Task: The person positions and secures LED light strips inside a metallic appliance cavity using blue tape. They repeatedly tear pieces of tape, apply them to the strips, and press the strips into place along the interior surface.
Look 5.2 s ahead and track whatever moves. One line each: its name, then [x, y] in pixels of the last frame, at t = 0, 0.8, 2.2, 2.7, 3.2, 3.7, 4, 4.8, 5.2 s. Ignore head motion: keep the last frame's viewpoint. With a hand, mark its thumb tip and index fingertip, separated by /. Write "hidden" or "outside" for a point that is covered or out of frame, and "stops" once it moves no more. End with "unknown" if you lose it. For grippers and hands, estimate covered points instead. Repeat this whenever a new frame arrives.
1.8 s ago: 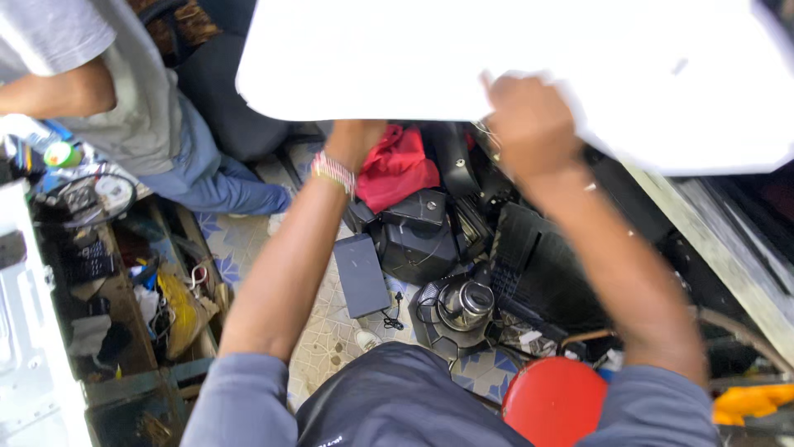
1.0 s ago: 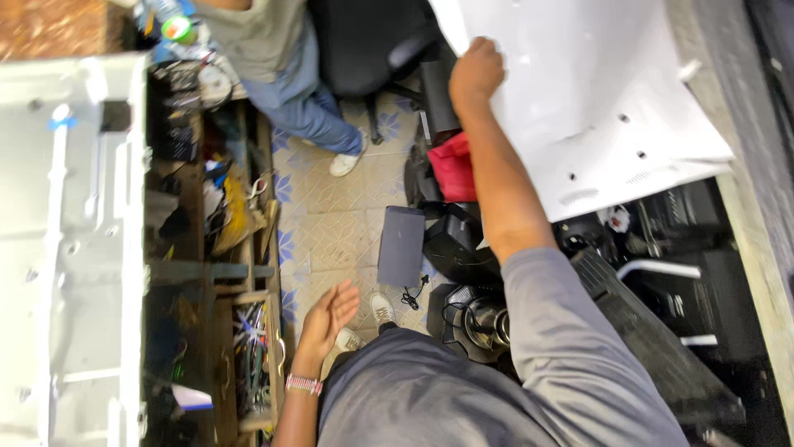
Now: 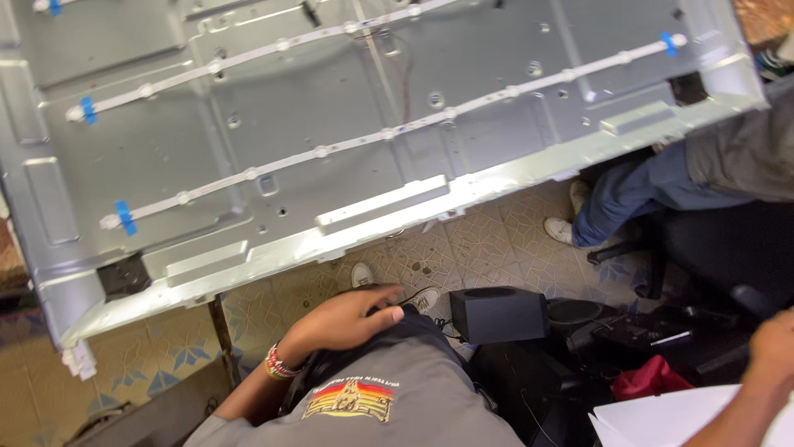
white perforated reflector sheet: [689, 420] hidden [602, 271] [602, 271] [602, 271] hidden hidden hidden hidden
white LED strip: [397, 130] [391, 129] [392, 134] [393, 139] [392, 136] [409, 131] [417, 132] [340, 132] [329, 131]
left hand: [397, 311]/[402, 292] [283, 220]/[206, 169] [263, 205]/[211, 165] [266, 214]/[213, 173] [258, 209]/[211, 168] [254, 214]/[205, 178] [269, 220]/[205, 182] [119, 233]/[106, 219] [123, 225]/[112, 226]
right hand: [751, 292]/[755, 311] [321, 196]/[288, 153] [394, 126]/[451, 85] [419, 111]/[487, 85] [410, 114]/[472, 75] [397, 132]/[430, 95] [417, 127]/[416, 106] [154, 221]/[141, 208] [127, 217]/[124, 213]

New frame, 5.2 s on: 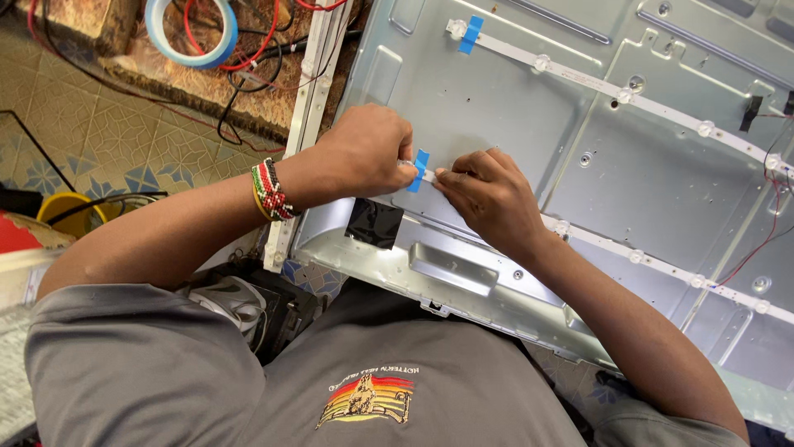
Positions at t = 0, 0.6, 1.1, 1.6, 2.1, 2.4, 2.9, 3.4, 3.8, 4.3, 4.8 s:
white LED strip: [710, 286] [706, 271] [704, 269] [707, 274] [708, 278] [706, 278] [708, 278] [711, 277] [728, 276] [683, 272] [664, 272]
blue tape piece: [418, 171] [418, 170] [419, 171] [418, 171] [419, 167] [416, 171] [416, 169] [420, 165] [415, 165] [345, 146] [323, 143]
left hand: [412, 174]/[399, 165] [403, 177]/[400, 163] [404, 177]/[401, 163] [405, 179]/[399, 165] [413, 180]/[399, 171] [413, 183]/[399, 175] [413, 185]/[402, 181] [414, 179]/[403, 177] [418, 175]/[401, 149] [347, 149]/[335, 122] [322, 149]/[313, 124]
right hand: [438, 185]/[437, 178] [436, 180]/[434, 173] [435, 182]/[432, 173] [435, 181]/[432, 176] [431, 183]/[429, 174] [430, 184]/[429, 176] [431, 186]/[430, 177] [433, 183]/[433, 174] [455, 196]/[461, 177] outside outside

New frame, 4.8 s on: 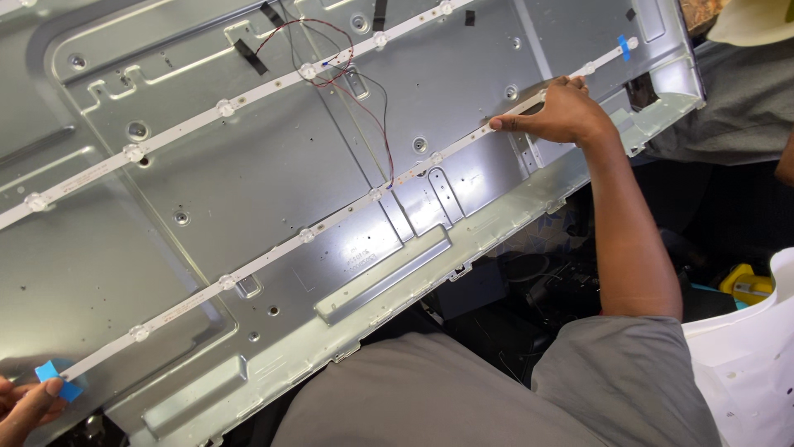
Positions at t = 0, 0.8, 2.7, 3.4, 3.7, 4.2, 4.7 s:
white LED strip: [382, 190] [385, 188] [393, 189] [366, 198] [348, 205] [326, 217] [321, 226]
blue tape piece: [57, 381] [30, 420] [72, 382] [61, 379] [57, 382] [50, 383] [72, 372]
left hand: [64, 384]/[27, 379] [32, 424]/outside [60, 380]/[23, 372] [59, 381]/[16, 384] [55, 385]/[10, 385] [42, 392]/[2, 389] [58, 378]/[5, 377]
right hand: [490, 125]/[561, 81] [469, 133]/[542, 80] [372, 193]/[448, 121] [319, 219]/[418, 149] [311, 227]/[408, 155] [302, 229]/[396, 156] [299, 233]/[392, 165]

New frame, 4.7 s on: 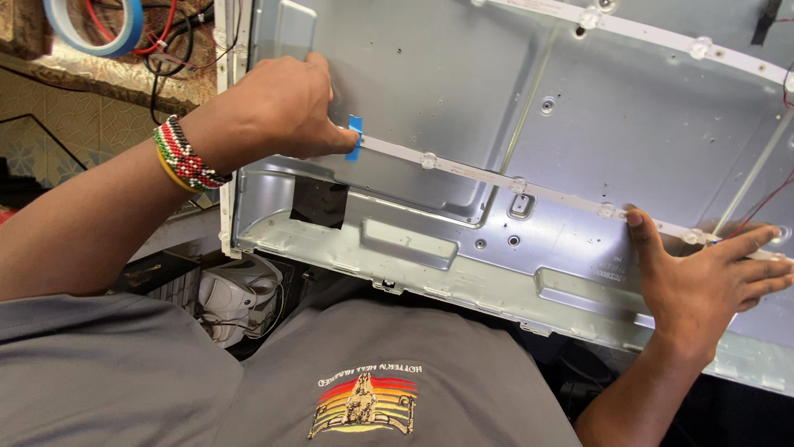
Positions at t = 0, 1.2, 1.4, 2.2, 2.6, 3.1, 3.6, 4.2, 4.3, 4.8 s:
white LED strip: [705, 238] [700, 240] [736, 252] [686, 237] [676, 231] [669, 224] [648, 223] [546, 184] [538, 185] [716, 257]
blue tape roll: [94, 17] [94, 17] [94, 17] hidden hidden hidden hidden hidden hidden [130, 44]
left hand: [350, 136]/[317, 99] [351, 148]/[332, 127] [358, 145]/[334, 131] [362, 139]/[338, 124] [362, 138]/[339, 124] [370, 134]/[347, 121] [362, 142]/[288, 0] [366, 149]/outside [364, 148]/outside [134, 48]/[119, 66]
right hand: [630, 211]/[775, 236] [520, 193]/[537, 146] [360, 126]/[346, 117] [371, 126]/[373, 117] [355, 128]/[333, 106] [366, 116]/[370, 114] [368, 114]/[376, 104] [359, 131]/[383, 121] [357, 139]/[379, 118] [330, 181]/[374, 117]

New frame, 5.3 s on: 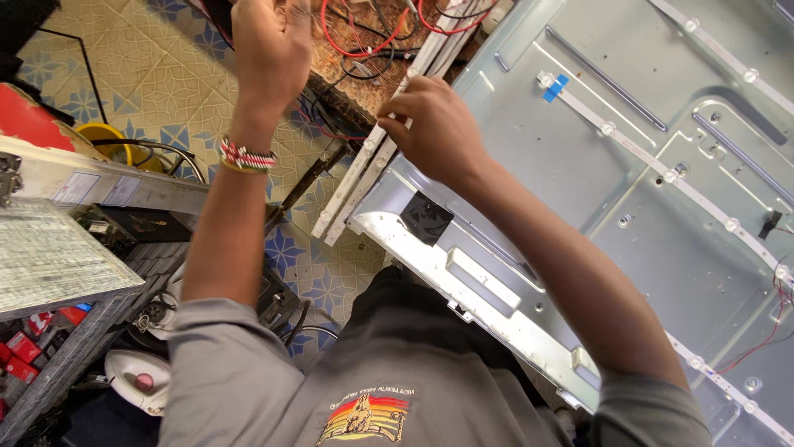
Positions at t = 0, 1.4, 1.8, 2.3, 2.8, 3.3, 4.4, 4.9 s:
blue tape roll: hidden [667, 305] [726, 369] [728, 332] [724, 331] [710, 330] [659, 435] [649, 443]
small metal blade: hidden [718, 332] [753, 350] [771, 377] [768, 380] [766, 367] [736, 357] [718, 354]
left hand: outside/[297, 4] [605, 332]/[590, 322] [674, 345]/[667, 357] [685, 373]/[695, 355] [675, 376]/[702, 360] [672, 378]/[686, 360] [674, 421]/[664, 378] [676, 427]/[669, 408]
right hand: [381, 116]/[384, 112] [650, 357]/[676, 321] [695, 364]/[716, 344] [693, 371]/[725, 362] [703, 377]/[721, 374] [688, 372]/[720, 379] [693, 389]/[694, 400] [680, 389]/[690, 397]

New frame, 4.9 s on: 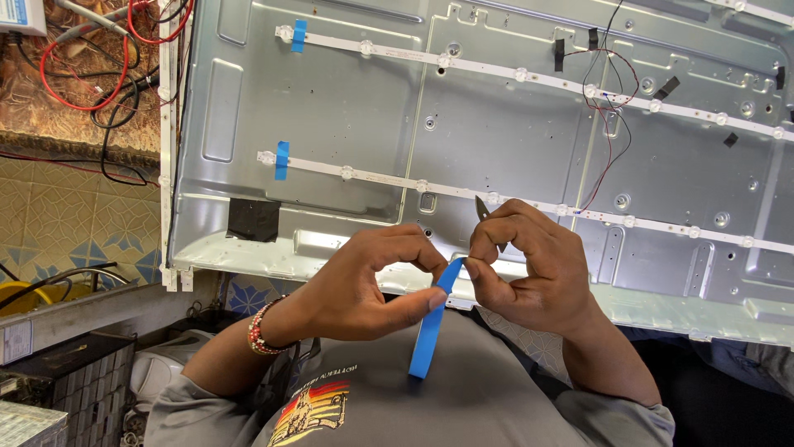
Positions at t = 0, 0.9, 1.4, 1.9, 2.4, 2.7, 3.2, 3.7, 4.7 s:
blue tape roll: [431, 325] [418, 323] [424, 332] [429, 346] [426, 352] [417, 337] [474, 115] stops
small metal blade: [481, 209] [452, 302] [446, 319] [453, 319] [488, 319] [446, 363] [496, 220] [524, 137] [526, 129]
blue tape piece: hidden hidden hidden [439, 290] [435, 279] [398, 262] [347, 240] [375, 231] [469, 191]
left hand: [443, 299]/[445, 283] [431, 283]/[437, 278] [426, 295]/[437, 284] [441, 310]/[448, 302] [430, 296]/[445, 288] [385, 283]/[406, 266] [336, 272]/[346, 236] [354, 263]/[376, 224] [382, 245]/[368, 188]
right hand: [465, 258]/[477, 260] [467, 314]/[468, 299] [467, 327]/[463, 314] [466, 328]/[463, 316] [499, 320]/[492, 317] [445, 384]/[427, 356] [456, 156]/[467, 140] [523, 139]/[531, 114] [469, 221]/[476, 198]

